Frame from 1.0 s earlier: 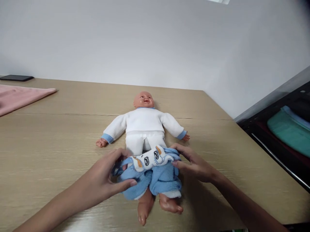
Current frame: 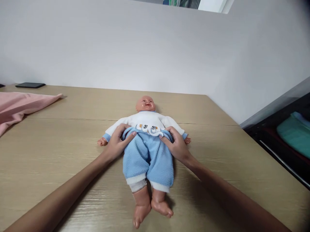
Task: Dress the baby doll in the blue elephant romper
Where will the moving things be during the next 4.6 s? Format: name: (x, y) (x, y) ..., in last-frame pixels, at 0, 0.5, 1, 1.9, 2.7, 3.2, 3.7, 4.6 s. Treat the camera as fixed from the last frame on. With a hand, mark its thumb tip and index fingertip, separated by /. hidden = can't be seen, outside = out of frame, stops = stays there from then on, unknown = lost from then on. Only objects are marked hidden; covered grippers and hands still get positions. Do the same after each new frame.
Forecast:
left hand: (136, 132)/(133, 131) (132, 136)/(133, 137) (132, 144)/(138, 138) (134, 146)/(138, 134) (137, 139)/(134, 137) (130, 132)/(131, 132) (127, 135)/(128, 131) (129, 126)/(131, 130)
right hand: (160, 135)/(163, 135) (166, 136)/(166, 138) (167, 132)/(165, 132) (171, 153)/(163, 138) (165, 135)/(163, 133) (170, 131)/(166, 132) (170, 138)/(170, 138) (178, 142)/(176, 137)

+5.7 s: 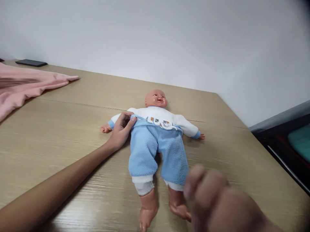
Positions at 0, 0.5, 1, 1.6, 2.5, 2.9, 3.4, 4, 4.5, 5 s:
blue elephant romper: (158, 147) (156, 147) (154, 144) (153, 143) (152, 146) (155, 145) (156, 145) (158, 146) (160, 147) (158, 150)
left hand: (137, 117)/(135, 118) (134, 118)/(131, 119) (129, 125)/(129, 123) (127, 103)/(125, 106) (133, 106)/(132, 110) (138, 104)/(134, 107) (142, 106)/(139, 110) (147, 106)/(146, 108) (143, 111)/(142, 110) (177, 126)/(175, 121)
right hand: (194, 191)/(193, 223) (133, 116)/(124, 114) (133, 106)/(125, 101) (138, 117)/(138, 112) (139, 108)/(140, 110) (139, 107)/(140, 110) (147, 107)/(149, 107) (147, 105)/(152, 108) (171, 120)/(171, 124) (193, 138)/(194, 129)

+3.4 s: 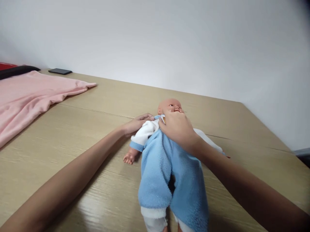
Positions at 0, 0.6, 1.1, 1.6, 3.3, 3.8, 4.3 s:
baby doll in white top: (170, 147) (171, 148) (174, 151) (169, 152) (171, 155) (171, 151) (169, 151)
blue elephant romper: (171, 166) (173, 168) (175, 170) (170, 171) (167, 173) (169, 169) (165, 169)
left hand: (157, 119)/(152, 122) (161, 118)/(160, 120) (157, 124)/(156, 122) (198, 144)/(194, 138) (203, 137)/(200, 136) (193, 125)/(192, 127) (186, 125)/(190, 124)
right hand: (162, 119)/(164, 119) (162, 118)/(166, 120) (190, 138)/(190, 141) (216, 160)/(218, 148) (204, 144)/(203, 144) unknown

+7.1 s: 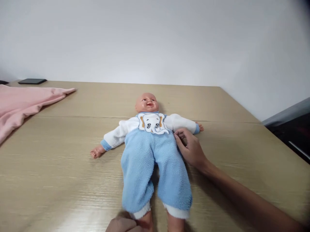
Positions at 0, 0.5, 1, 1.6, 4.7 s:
blue elephant romper: (154, 159) (156, 156) (156, 158) (156, 158) (138, 154)
right hand: (175, 135)/(175, 137) (175, 136)/(172, 131) (184, 132)/(185, 121) (192, 130)/(202, 120) (166, 137)/(168, 137)

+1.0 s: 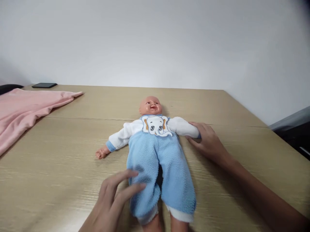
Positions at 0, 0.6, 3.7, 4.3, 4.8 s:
baby doll in white top: (155, 143) (158, 146) hidden (144, 134) (139, 133)
blue elephant romper: (159, 160) (159, 160) (141, 157) (140, 158) (136, 157)
right hand: (187, 136)/(188, 124) (195, 133)/(205, 123) (169, 139)/(171, 140) (168, 138)/(167, 141) (167, 135)/(167, 137)

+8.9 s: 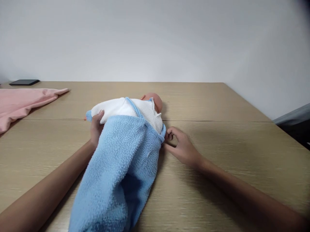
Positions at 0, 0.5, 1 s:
blue elephant romper: (124, 164) (131, 151) (132, 145)
left hand: (104, 111)/(108, 115) (108, 112)/(120, 110) (108, 112)/(126, 109)
right hand: (163, 143)/(167, 142) (163, 136)/(165, 138) (161, 138)/(161, 138)

